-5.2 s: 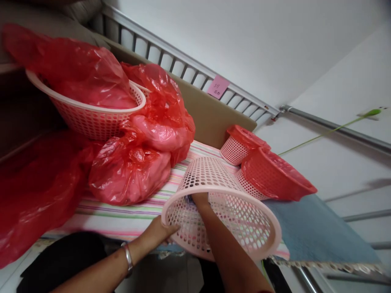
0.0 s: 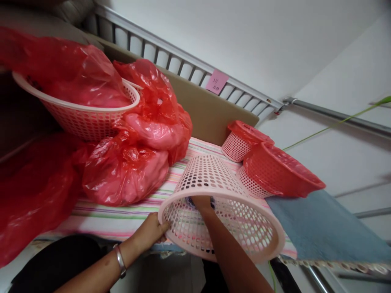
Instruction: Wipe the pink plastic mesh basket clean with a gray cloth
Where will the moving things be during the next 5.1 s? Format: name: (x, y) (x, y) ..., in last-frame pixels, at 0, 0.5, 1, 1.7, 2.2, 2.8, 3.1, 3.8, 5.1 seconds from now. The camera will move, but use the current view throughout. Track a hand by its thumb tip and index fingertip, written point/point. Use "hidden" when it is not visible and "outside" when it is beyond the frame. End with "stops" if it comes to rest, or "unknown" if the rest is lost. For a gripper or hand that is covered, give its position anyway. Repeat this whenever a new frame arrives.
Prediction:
pink plastic mesh basket: (218, 208) (218, 215) (208, 207) (208, 209) (211, 212) (211, 211) (213, 216) (211, 208) (217, 208)
gray cloth: (193, 201) (170, 248) (172, 232) (174, 213) (191, 203) (186, 198) (166, 241) (191, 197) (190, 200)
left hand: (172, 220)/(170, 229) (171, 222)/(172, 226) (160, 203)/(161, 206) (163, 207)/(167, 203) (164, 208)/(165, 201) (165, 216)/(164, 225) (165, 213)/(166, 216) (163, 205)/(163, 210) (178, 225)/(175, 231)
right hand: (190, 186)/(192, 180) (184, 267)/(180, 236) unknown

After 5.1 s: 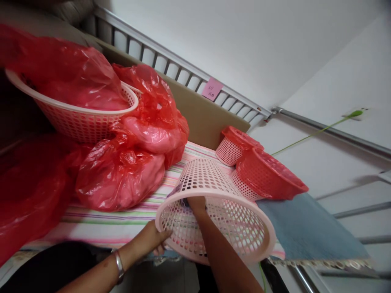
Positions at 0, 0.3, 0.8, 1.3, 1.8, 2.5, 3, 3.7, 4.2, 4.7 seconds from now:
pink plastic mesh basket: (212, 212) (215, 218) (214, 226) (204, 215) (209, 231) (209, 210) (215, 221) (203, 198) (208, 205) (211, 206)
gray cloth: (185, 203) (176, 223) (188, 212) (182, 209) (168, 243) (181, 200) (167, 248) (182, 187) (178, 207) (187, 189)
left hand: (175, 230)/(171, 236) (175, 229)/(172, 237) (159, 216)/(158, 224) (159, 214)/(158, 221) (158, 212)/(157, 221) (172, 226)/(165, 232) (168, 220)/(167, 226) (159, 201)/(156, 211) (171, 218)/(168, 220) (165, 208)/(163, 217)
right hand: (188, 190)/(189, 184) (183, 233)/(184, 216) (194, 198)/(194, 188) (186, 201)/(188, 192) (183, 262)/(177, 235) (183, 193)/(187, 187) (179, 269)/(174, 240) (186, 185)/(190, 175) (181, 215)/(184, 201) (192, 190)/(196, 178)

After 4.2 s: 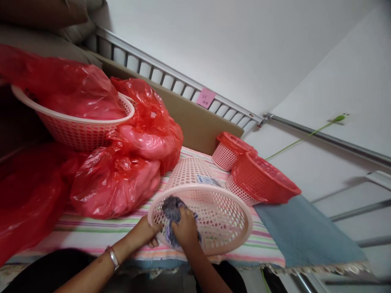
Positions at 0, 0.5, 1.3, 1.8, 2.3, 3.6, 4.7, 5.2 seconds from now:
pink plastic mesh basket: (199, 208) (199, 207) (218, 213) (282, 254) (282, 254) (249, 274) hidden outside
gray cloth: (173, 213) (183, 195) (220, 218) (259, 242) (242, 219) (254, 202) (229, 176) (256, 204)
left hand: (166, 224)/(164, 227) (160, 214)/(158, 223) (159, 212)/(156, 220) unknown
right hand: (176, 222)/(180, 208) (187, 196)/(191, 184) unknown

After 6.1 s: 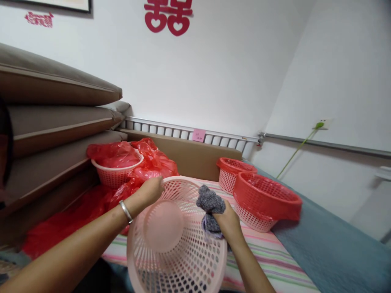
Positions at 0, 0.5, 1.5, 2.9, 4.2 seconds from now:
gray cloth: (210, 206) (192, 185) (201, 197) (197, 198) (190, 193)
left hand: (166, 185)/(164, 188) (175, 183)/(175, 187) (170, 179)/(169, 182) unknown
right hand: (213, 206)/(214, 197) (199, 187)/(198, 175) (203, 199)/(205, 191) (202, 203)/(203, 189) (200, 198)/(196, 181)

